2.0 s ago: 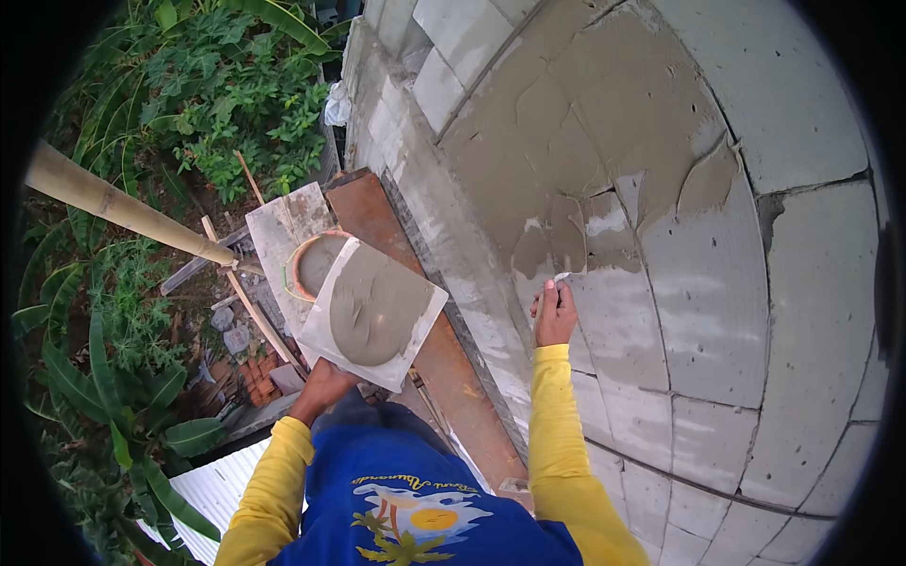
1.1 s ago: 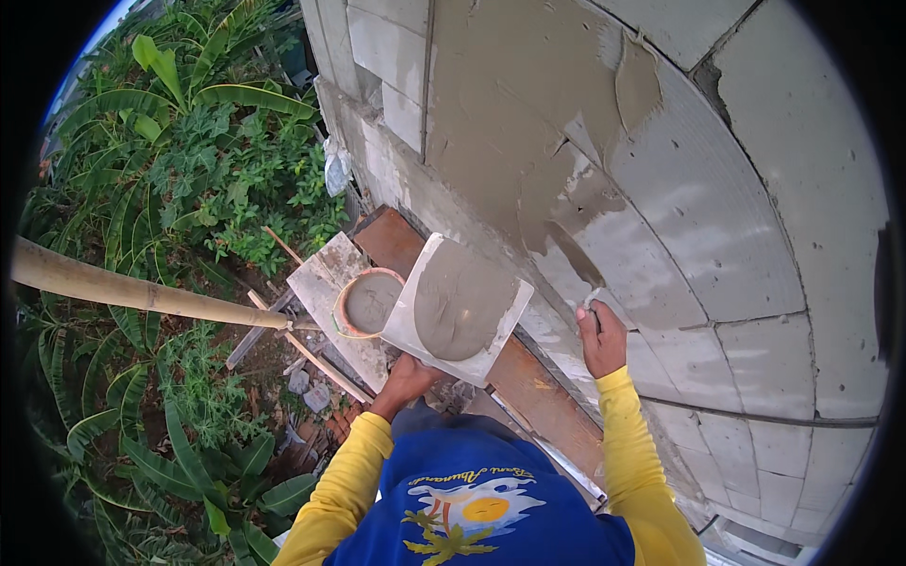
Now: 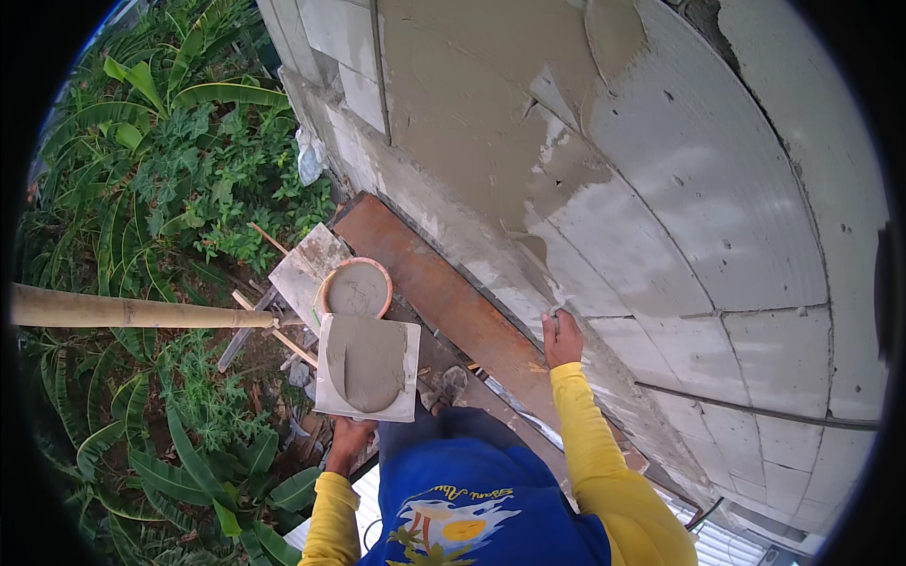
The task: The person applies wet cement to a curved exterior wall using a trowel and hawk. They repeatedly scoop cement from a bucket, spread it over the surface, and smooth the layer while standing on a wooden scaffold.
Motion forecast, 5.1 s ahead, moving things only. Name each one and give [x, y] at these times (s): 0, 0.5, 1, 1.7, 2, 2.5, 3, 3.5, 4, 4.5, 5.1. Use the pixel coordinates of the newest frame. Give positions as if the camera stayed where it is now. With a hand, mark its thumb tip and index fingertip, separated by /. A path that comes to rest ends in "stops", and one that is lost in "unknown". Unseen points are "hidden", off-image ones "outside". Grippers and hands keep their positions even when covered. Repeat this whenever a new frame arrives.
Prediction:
metal trowel with wooden handle: [541, 284] [554, 257] [555, 292] [607, 277] [482, 367] [596, 269] [582, 242] [614, 283] [619, 164] [562, 209] [669, 239]
white square plastering hawk: [368, 366] [363, 363] [376, 363] [437, 344] [481, 321] [462, 339] [427, 335] [411, 327] [403, 314] [382, 309] [423, 316]
left hand: [374, 424]/[367, 412] [371, 421]/[361, 410] [382, 427]/[377, 417] [419, 404]/[415, 387] [459, 380]/[456, 365] [450, 395]/[445, 371] [430, 396]/[421, 369] [412, 389]/[406, 361] [398, 379]/[396, 368] [378, 376]/[379, 359] [406, 379]/[403, 351]
right hand: [546, 317]/[556, 310] [554, 286]/[562, 284] [558, 319]/[567, 319] [599, 315]/[603, 317] [509, 401]/[519, 391] [597, 309]/[606, 307] [590, 285]/[605, 278] [604, 325]/[602, 334] [609, 225]/[618, 228] [560, 251]/[549, 263] [643, 286]/[631, 292]

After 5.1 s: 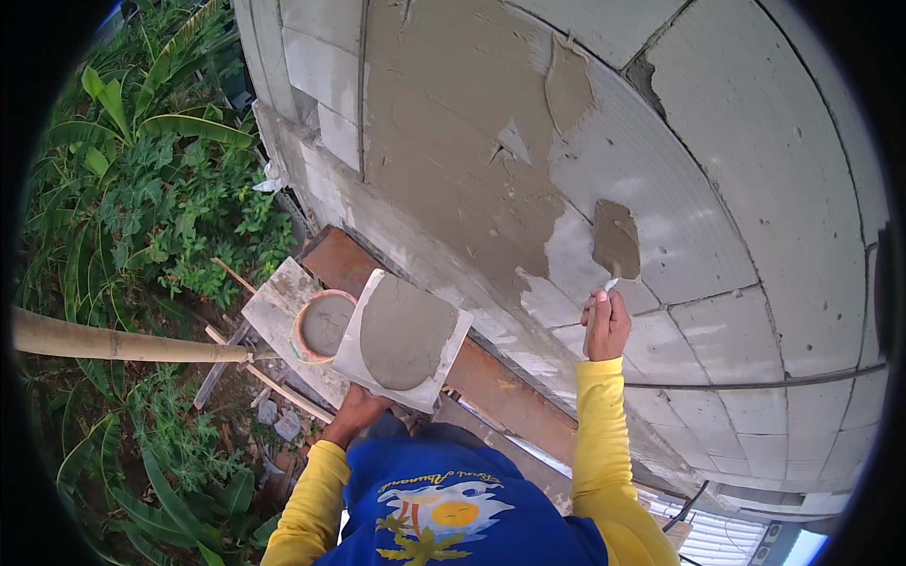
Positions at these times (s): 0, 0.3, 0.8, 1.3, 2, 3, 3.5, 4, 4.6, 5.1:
metal trowel with wooden handle: [616, 249] [588, 326] [504, 371] [562, 331] [551, 301] [503, 359] [591, 288] [618, 223] [598, 354] [559, 341]
white square plastering hawk: [403, 338] [437, 334] [465, 331] [383, 381] [412, 361] [481, 332] [417, 352] [407, 339] [430, 342] [478, 328]
left hand: [394, 397]/[388, 372] [430, 393]/[424, 370] [449, 392]/[446, 371] [383, 439]/[382, 433] [407, 422]/[404, 426] [465, 393]/[460, 377] [418, 411]/[412, 389] [412, 398]/[405, 375] [420, 405]/[417, 379] [457, 391]/[462, 365]
right hand: [597, 291]/[587, 298] [581, 360]/[576, 365] [518, 403]/[526, 394] [554, 360]/[558, 358] [552, 321]/[555, 322] [520, 389]/[529, 381] [579, 330]/[587, 329] [605, 270]/[606, 277] [592, 383]/[589, 392] [558, 376]/[567, 370]

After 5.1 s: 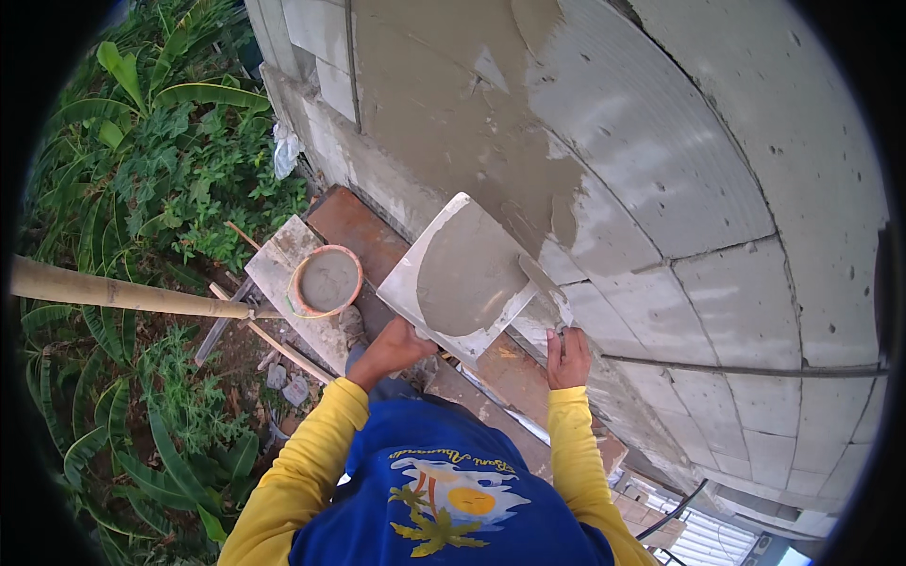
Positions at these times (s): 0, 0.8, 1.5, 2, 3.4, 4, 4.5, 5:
metal trowel with wooden handle: [551, 299] [588, 174] [568, 88] [608, 195] [370, 284] [331, 289] [331, 270] [390, 241]
white square plastering hawk: [462, 277] [422, 273] [358, 250] [339, 238] [268, 356] [291, 372] [308, 316] [336, 294]
left hand: [435, 344]/[442, 316] [412, 341]/[410, 318] [353, 321]/[353, 297] [335, 309]/[334, 282] [295, 386]/[294, 385] [311, 389]/[310, 393] [306, 346]/[300, 340] [309, 344]/[312, 310]
right hand: [547, 337]/[557, 332] [581, 221]/[579, 230] [576, 144]/[599, 149] [588, 237]/[571, 243] [382, 294]/[396, 292] [338, 289]/[349, 290] [350, 272]/[353, 265] [400, 256]/[378, 246]

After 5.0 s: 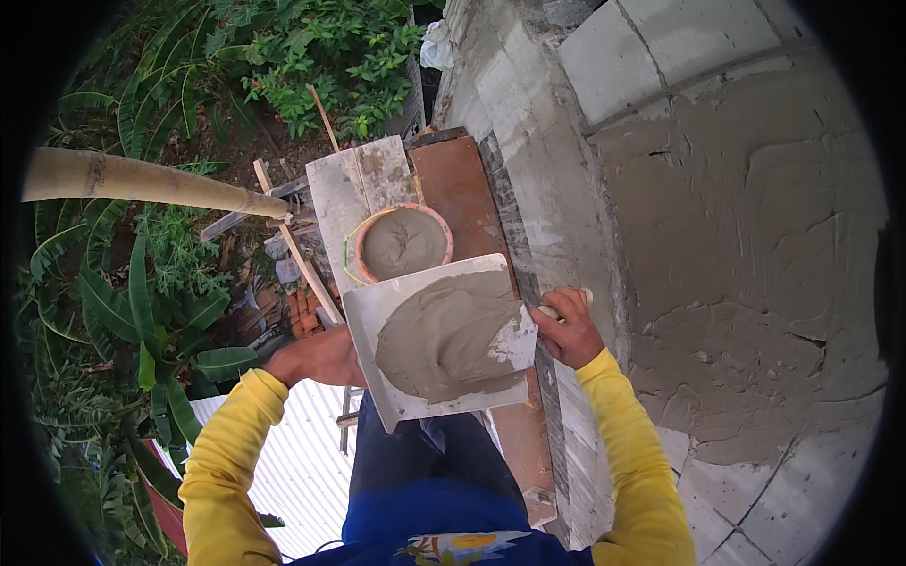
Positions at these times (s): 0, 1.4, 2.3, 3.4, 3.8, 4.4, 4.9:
metal trowel with wooden handle: [545, 311] [608, 498] hidden hidden [861, 333] hidden hidden
white square plastering hawk: [440, 337] [586, 438] [568, 193] [620, 193] [741, 163] [691, 182] [602, 180]
left hand: [377, 391]/[395, 335] [511, 498]/[534, 450] [469, 326]/[482, 262] [524, 323]/[545, 240] [633, 324]/[650, 242] [571, 316]/[605, 244] [486, 315]/[515, 244]
right hand: [543, 331]/[531, 312] [607, 529]/[624, 525] unknown

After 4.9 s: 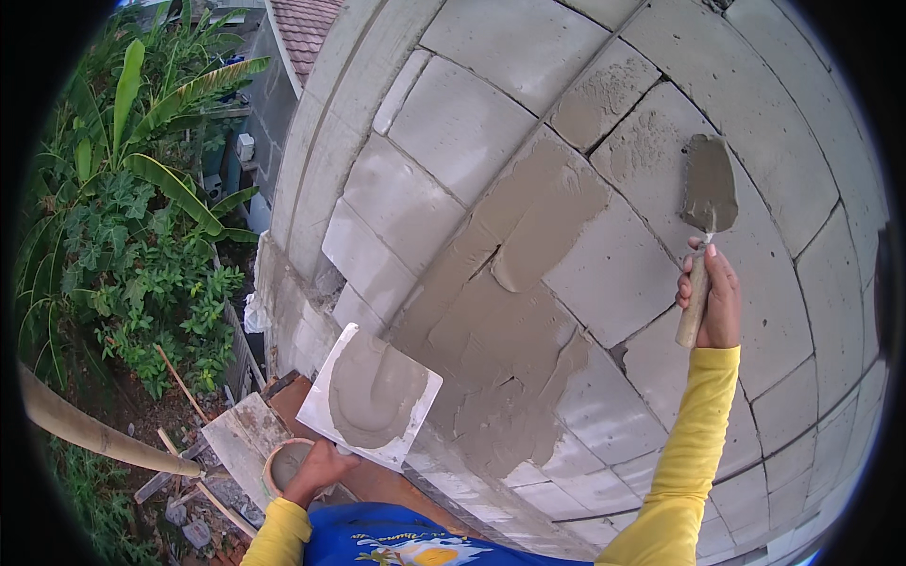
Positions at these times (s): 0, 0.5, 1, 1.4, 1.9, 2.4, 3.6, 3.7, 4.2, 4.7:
metal trowel with wooden handle: [708, 194] [616, 174] [654, 226] [488, 416] [609, 282] [636, 264] [633, 351] [577, 383] [707, 272] [577, 335]
white square plastering hawk: [371, 395] [382, 404] [418, 402] [453, 393] [423, 406] [386, 401] [384, 417] [388, 418] [392, 415] [380, 406]
left hand: [358, 464]/[354, 435] [368, 469]/[364, 437] [402, 467]/[400, 443] [429, 458]/[429, 432] [403, 467]/[401, 442] [367, 463]/[363, 443] [362, 475]/[359, 460] [365, 476]/[362, 463] [367, 474]/[367, 457] [352, 461]/[348, 444]
right hand: [712, 245]/[692, 243] [619, 225]/[608, 238] [659, 272]/[637, 271] [512, 459]/[522, 444] [603, 337]/[595, 338] [644, 329]/[633, 336] [631, 402]/[632, 402] [592, 417]/[601, 409] [699, 323]/[680, 328] [573, 379]/[560, 385]

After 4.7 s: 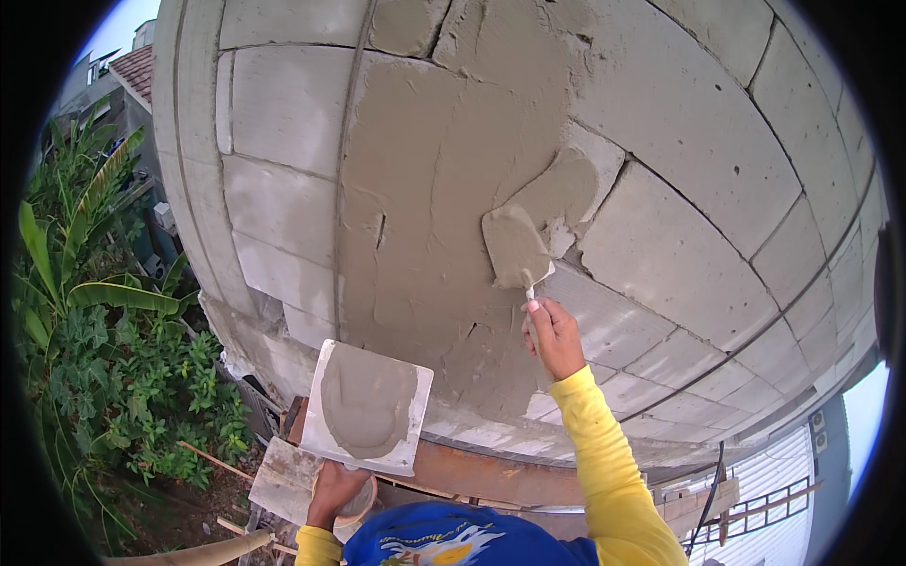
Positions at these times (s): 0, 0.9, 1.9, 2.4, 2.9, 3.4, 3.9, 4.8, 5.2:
metal trowel with wooden handle: [520, 255] [567, 298] [617, 119] [702, 34] [670, 110] [679, 190] [529, 429] [714, 176] [674, 144]
white square plastering hawk: [367, 405] [470, 334] [439, 392] [432, 389] [450, 392] [469, 391] [504, 376] [481, 405] [466, 402]
left hand: [366, 471]/[357, 455] [451, 434]/[450, 397] [431, 458]/[426, 446] [425, 458]/[423, 453] [431, 461]/[430, 452] [451, 461]/[449, 445] [498, 450]/[493, 428] [482, 472]/[468, 444] [460, 468]/[453, 453]
right hand: [534, 304]/[524, 314] [580, 345]/[598, 333] [670, 168]/[683, 163] [728, 87]/[709, 106] [699, 170]/[705, 176] [693, 237]/[675, 249] [570, 440]/[577, 426] [726, 238]/[725, 241] [697, 205]/[706, 199]

